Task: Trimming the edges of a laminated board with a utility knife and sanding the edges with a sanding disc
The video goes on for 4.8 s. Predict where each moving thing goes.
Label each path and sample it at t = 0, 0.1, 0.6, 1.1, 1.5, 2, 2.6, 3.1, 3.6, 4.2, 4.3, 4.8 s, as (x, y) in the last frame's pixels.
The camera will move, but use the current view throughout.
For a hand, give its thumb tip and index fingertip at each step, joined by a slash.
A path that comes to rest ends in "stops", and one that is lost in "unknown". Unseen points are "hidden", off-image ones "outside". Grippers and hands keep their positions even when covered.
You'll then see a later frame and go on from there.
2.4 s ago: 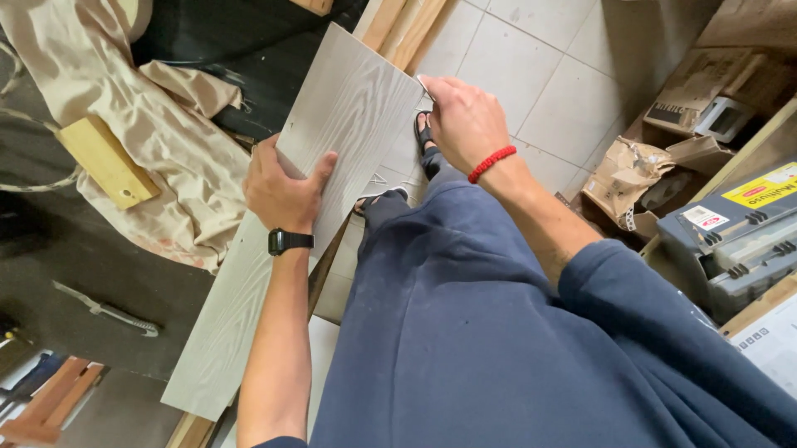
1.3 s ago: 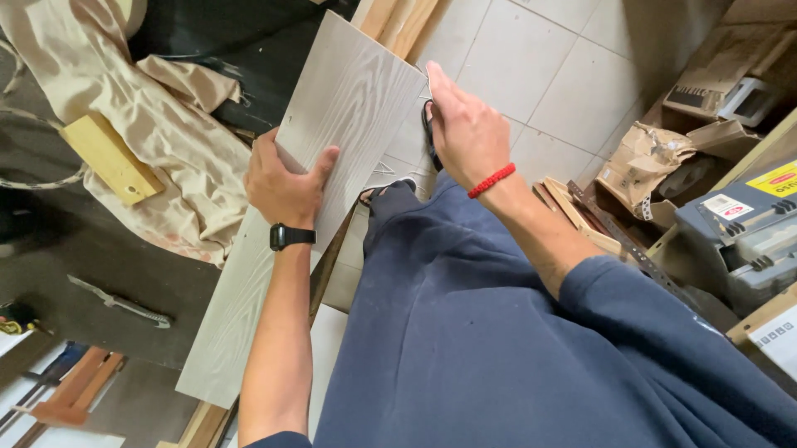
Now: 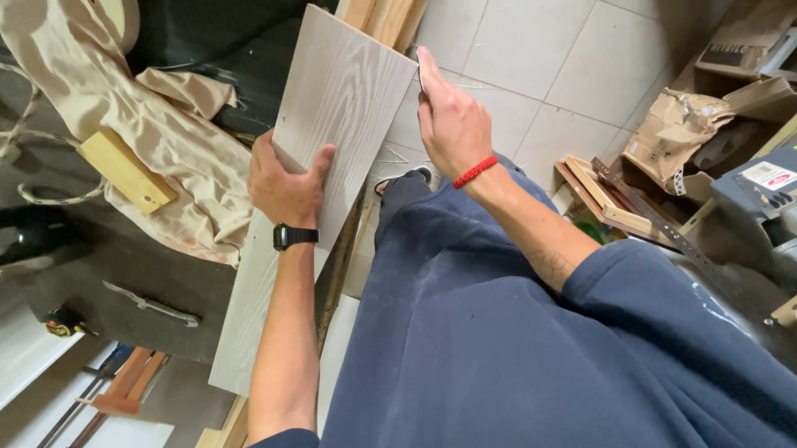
long grey wood-grain laminated board: (306, 202) (308, 200) (307, 203) (304, 204) (302, 205) (300, 207) (283, 238) (290, 257) (281, 265) (197, 290) (95, 307) (109, 417)
round perforated sanding disc: (422, 81) (423, 71) (440, 72) (424, 75) (433, 81) (446, 87) (450, 97) (453, 184) (486, 184) (438, 232) (436, 223) (384, 257)
left hand: (332, 147)/(280, 135) (332, 147)/(280, 136) (332, 148)/(277, 135) (328, 145)/(276, 136) (328, 148)/(275, 137) (328, 145)/(274, 132) (325, 149)/(267, 132) (345, 234)/(277, 220) (260, 213)/(263, 213) (80, 390)/(143, 351) outside/(56, 400) unknown
right hand: (431, 99)/(424, 49) (431, 91)/(422, 40) (441, 95)/(431, 45) (436, 100)/(424, 50) (440, 95)/(427, 59) (446, 89)/(431, 70) (454, 101)/(447, 95) (440, 188)/(431, 167) (479, 177)/(466, 155) (437, 223)/(422, 214) (432, 213)/(416, 201) (371, 240)/(361, 237)

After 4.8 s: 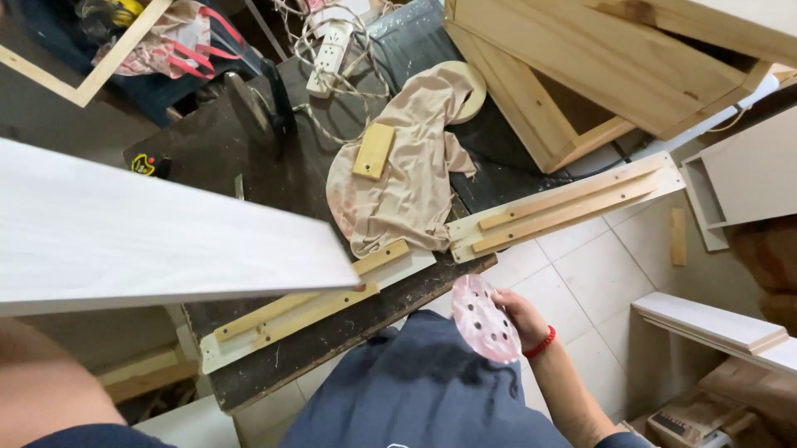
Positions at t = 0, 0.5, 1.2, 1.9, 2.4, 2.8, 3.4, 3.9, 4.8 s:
long grey wood-grain laminated board: (331, 221) (233, 285) (368, 273) (388, 277) (406, 282) (395, 286) (443, 267) (475, 261) (475, 260)
round perforated sanding disc: (484, 320) (391, 278) (495, 250) (500, 251) (496, 257) (485, 267) (510, 288) (629, 261) (623, 257)
right hand: (492, 299)/(476, 297) (428, 274)/(411, 278) (525, 253)/(518, 249) (525, 249)/(521, 243) (521, 257)/(518, 252) (509, 267)/(502, 265) (536, 291)/(518, 287) (630, 280)/(632, 260) (617, 273)/(622, 249)

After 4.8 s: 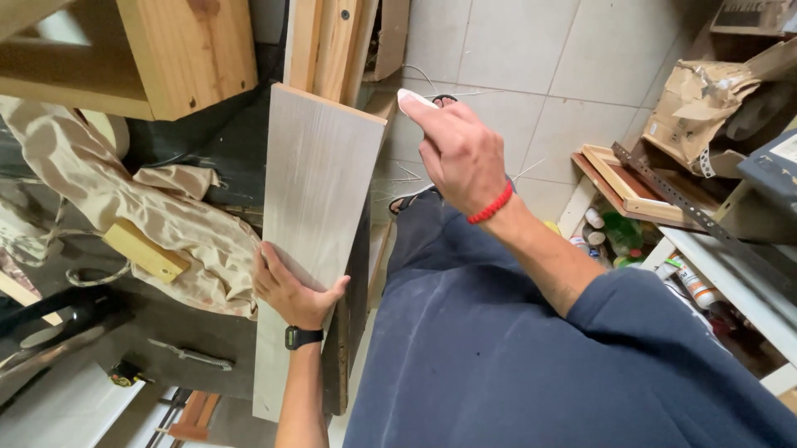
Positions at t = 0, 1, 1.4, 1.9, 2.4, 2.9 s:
long grey wood-grain laminated board: (306, 255) (304, 258) (305, 264) (303, 263) (306, 257) (301, 273)
round perforated sanding disc: (413, 105) (388, 129) (398, 145) (404, 142) (364, 216) (357, 229)
left hand: (348, 272)/(263, 242) (347, 276)/(261, 245) (310, 287)/(253, 257) (306, 289)/(253, 258) (294, 290)/(255, 260) (290, 293)/(254, 264)
right hand: (429, 133)/(399, 102) (406, 158)/(389, 111) (387, 171)/(368, 152) (396, 162)/(370, 156) (359, 242)/(332, 233) (357, 247)/(334, 233)

